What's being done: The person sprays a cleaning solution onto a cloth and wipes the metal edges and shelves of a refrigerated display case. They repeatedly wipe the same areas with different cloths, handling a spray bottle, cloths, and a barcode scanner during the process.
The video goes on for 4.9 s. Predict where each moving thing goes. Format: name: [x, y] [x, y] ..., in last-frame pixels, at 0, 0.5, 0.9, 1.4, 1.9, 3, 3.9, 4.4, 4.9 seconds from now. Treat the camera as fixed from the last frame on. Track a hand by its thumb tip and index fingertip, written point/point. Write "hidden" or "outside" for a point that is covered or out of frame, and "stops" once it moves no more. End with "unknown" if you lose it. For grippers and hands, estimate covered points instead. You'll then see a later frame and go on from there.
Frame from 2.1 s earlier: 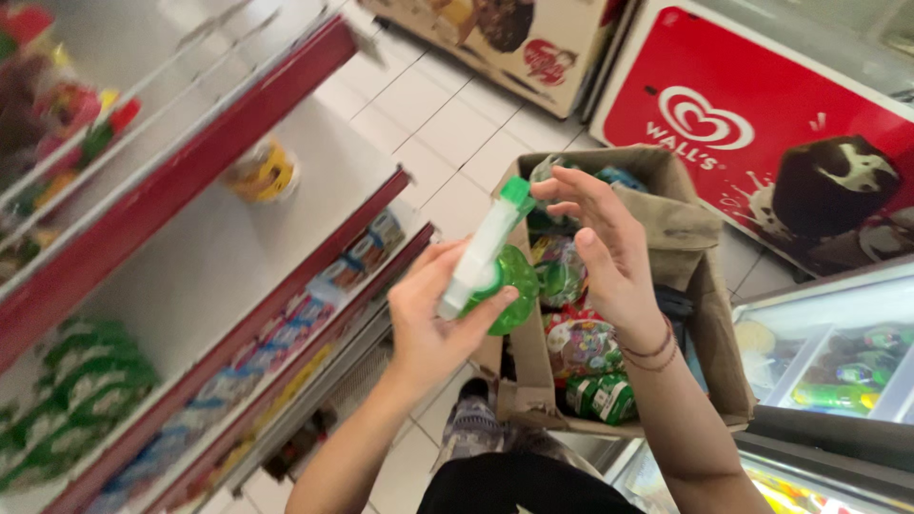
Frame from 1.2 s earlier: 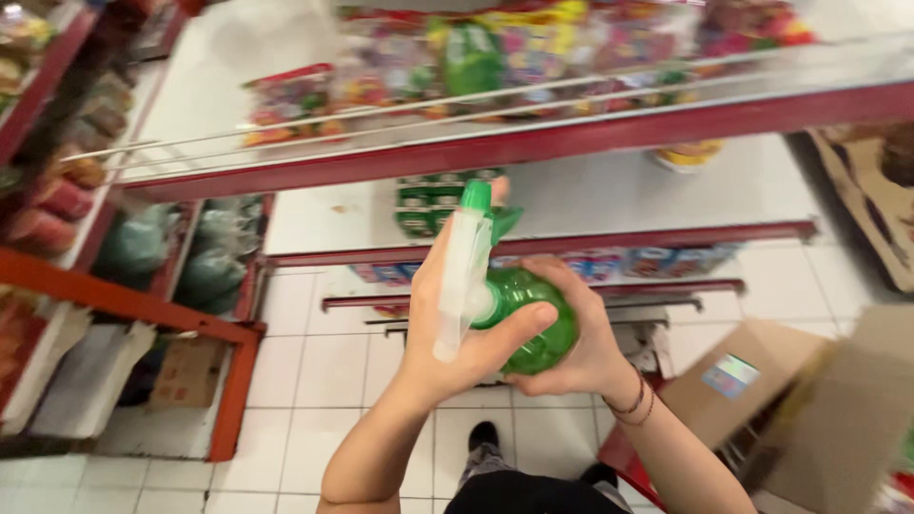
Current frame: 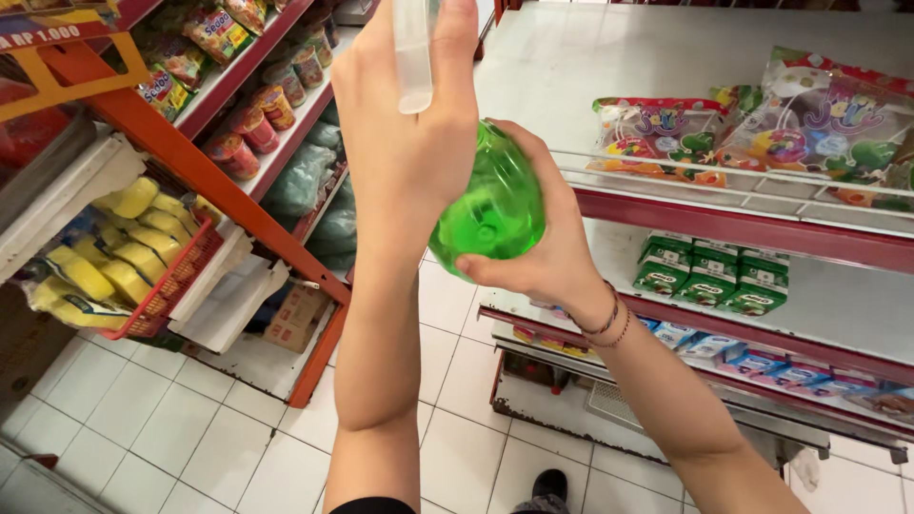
green spray bottle: [478, 186] [485, 176] [503, 157] [559, 150] [748, 169] outside outside outside outside
left hand: outside/[461, 35] outside/[463, 26] outside/[469, 2] outside outside outside outside outside outside
right hand: [462, 262]/[491, 128] [462, 250]/[500, 122] [476, 238]/[523, 114] [516, 231]/[577, 104] [663, 246]/[768, 113] outside outside outside outside

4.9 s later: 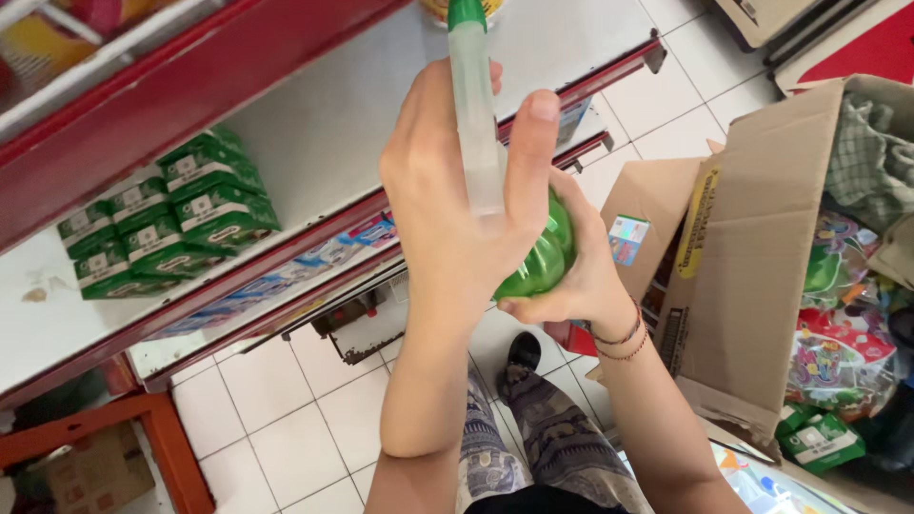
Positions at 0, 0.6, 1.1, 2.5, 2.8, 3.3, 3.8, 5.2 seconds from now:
green spray bottle: [526, 236] [455, 274] [323, 335] [117, 410] [62, 445] outside outside [421, 311]
left hand: [540, 92]/[496, 89] [414, 163]/[387, 150] [226, 261]/[213, 243] outside outside outside outside [433, 259]/[417, 252]
right hand: [506, 304]/[524, 169] [459, 337]/[455, 204] [373, 386]/[343, 257] [225, 443]/[167, 332] [195, 468]/[118, 363] outside/[31, 436] outside [419, 347]/[454, 279]

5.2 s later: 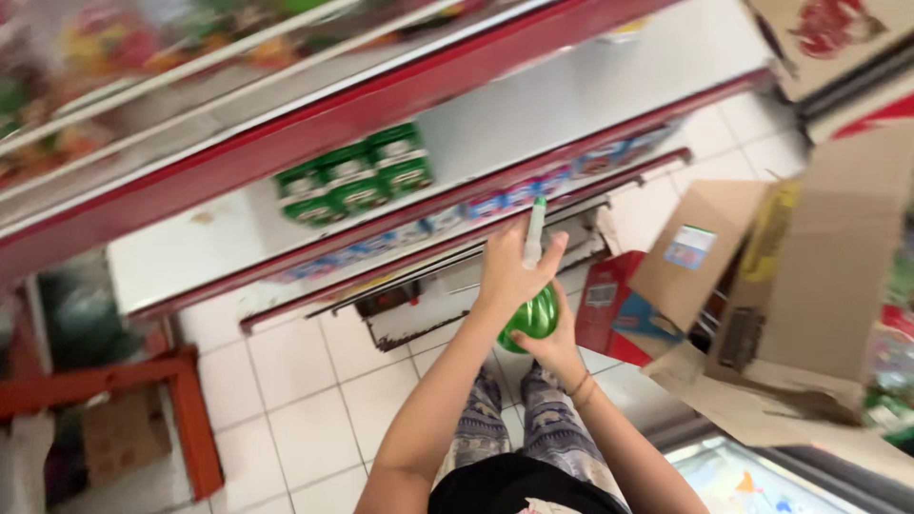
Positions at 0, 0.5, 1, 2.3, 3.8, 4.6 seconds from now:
green spray bottle: [530, 293] [601, 262] [639, 269] [780, 318] [846, 302] [846, 302]
folded khaki cloth: hidden outside outside outside [722, 179] [366, 58]
left hand: [563, 236]/[541, 232] [708, 187]/[680, 192] [839, 191]/[836, 167] outside [734, 253]/[725, 199] [372, 91]/[415, 17]
right hand: [513, 334]/[545, 275] [616, 282]/[652, 233] [684, 281]/[752, 222] outside [755, 164]/[771, 112] [609, 8]/outside

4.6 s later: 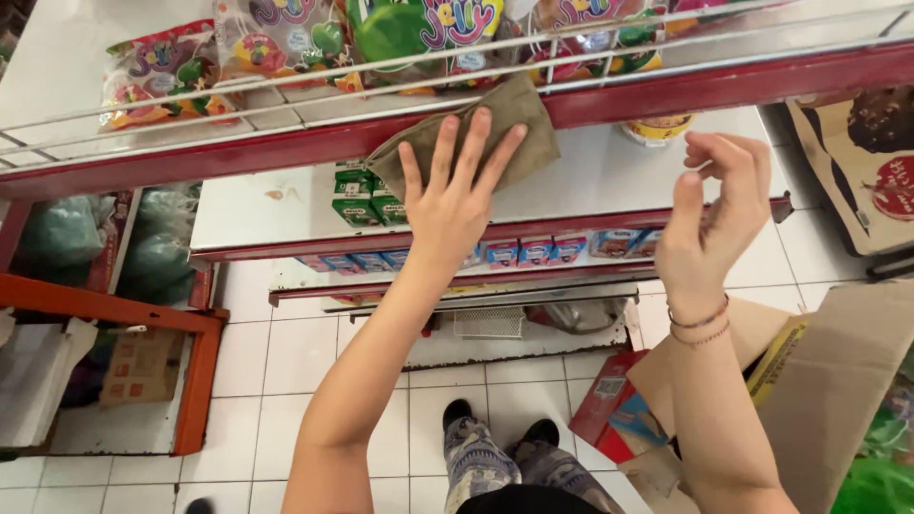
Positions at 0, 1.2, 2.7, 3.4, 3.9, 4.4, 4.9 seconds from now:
folded khaki cloth: [468, 143] [807, 101] [472, 145] [144, 214] [184, 169] [128, 176] [328, 171]
left hand: [465, 167]/[518, 123] [783, 131]/[864, 87] [471, 166]/[528, 144] [194, 209]/[240, 195] [283, 201]/[226, 151] [222, 214]/[182, 149] [342, 189]/[373, 154]
right hand: [685, 165]/[688, 152] outside [503, 221]/[499, 197] [291, 239]/[283, 221] [315, 210]/[325, 192] [352, 182]/[374, 168] [399, 188]/[414, 176]

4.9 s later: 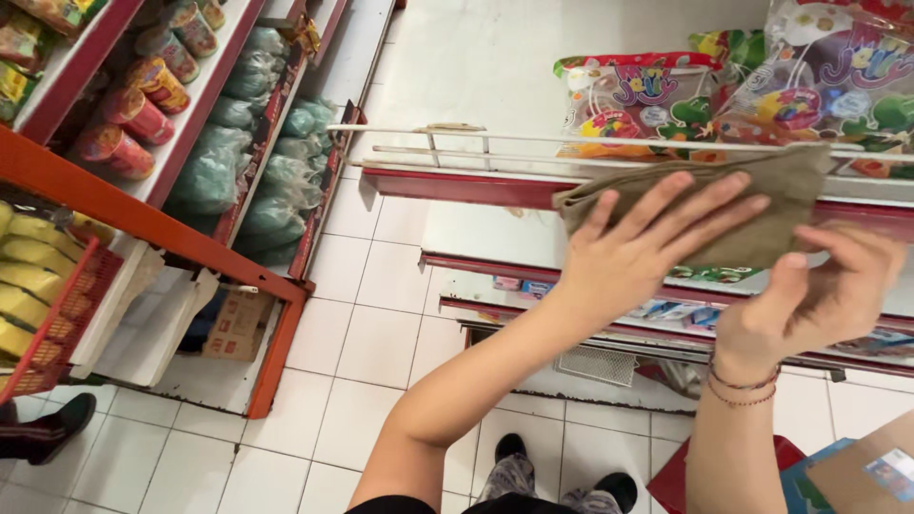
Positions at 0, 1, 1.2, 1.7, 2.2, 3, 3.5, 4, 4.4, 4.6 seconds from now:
folded khaki cloth: [700, 207] [767, 237] [885, 238] outside outside [790, 248] [443, 207] [412, 204] [541, 265] [500, 266]
left hand: [651, 218]/[739, 195] [745, 251]/[829, 242] [854, 255]/outside outside outside [806, 242]/[891, 246] [449, 234]/[466, 196] [422, 252]/[390, 193] [555, 301]/[601, 251] [506, 294]/[551, 246]
right hand: [799, 250]/[795, 235] outside outside outside outside outside [693, 298]/[693, 284] [579, 250]/[598, 194] [598, 307]/[606, 269] [610, 300]/[606, 259]

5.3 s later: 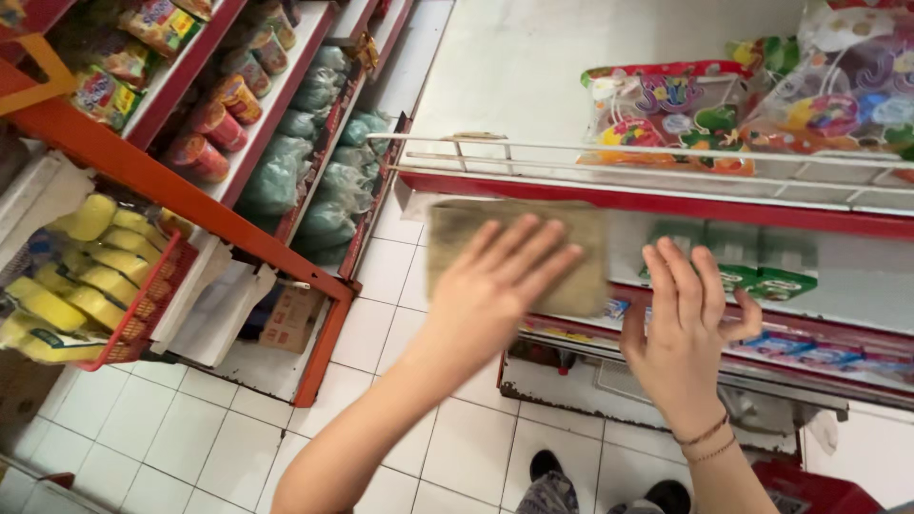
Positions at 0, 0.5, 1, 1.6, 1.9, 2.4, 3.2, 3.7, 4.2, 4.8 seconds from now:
folded khaki cloth: [517, 257] [584, 242] [859, 262] outside outside outside outside outside outside [905, 167]
left hand: [520, 280]/[577, 237] [573, 287]/[655, 237] [863, 310]/outside outside outside outside outside outside outside [870, 231]/outside
right hand: [645, 300]/[650, 252] [718, 295]/[732, 249] outside outside outside outside outside outside outside outside

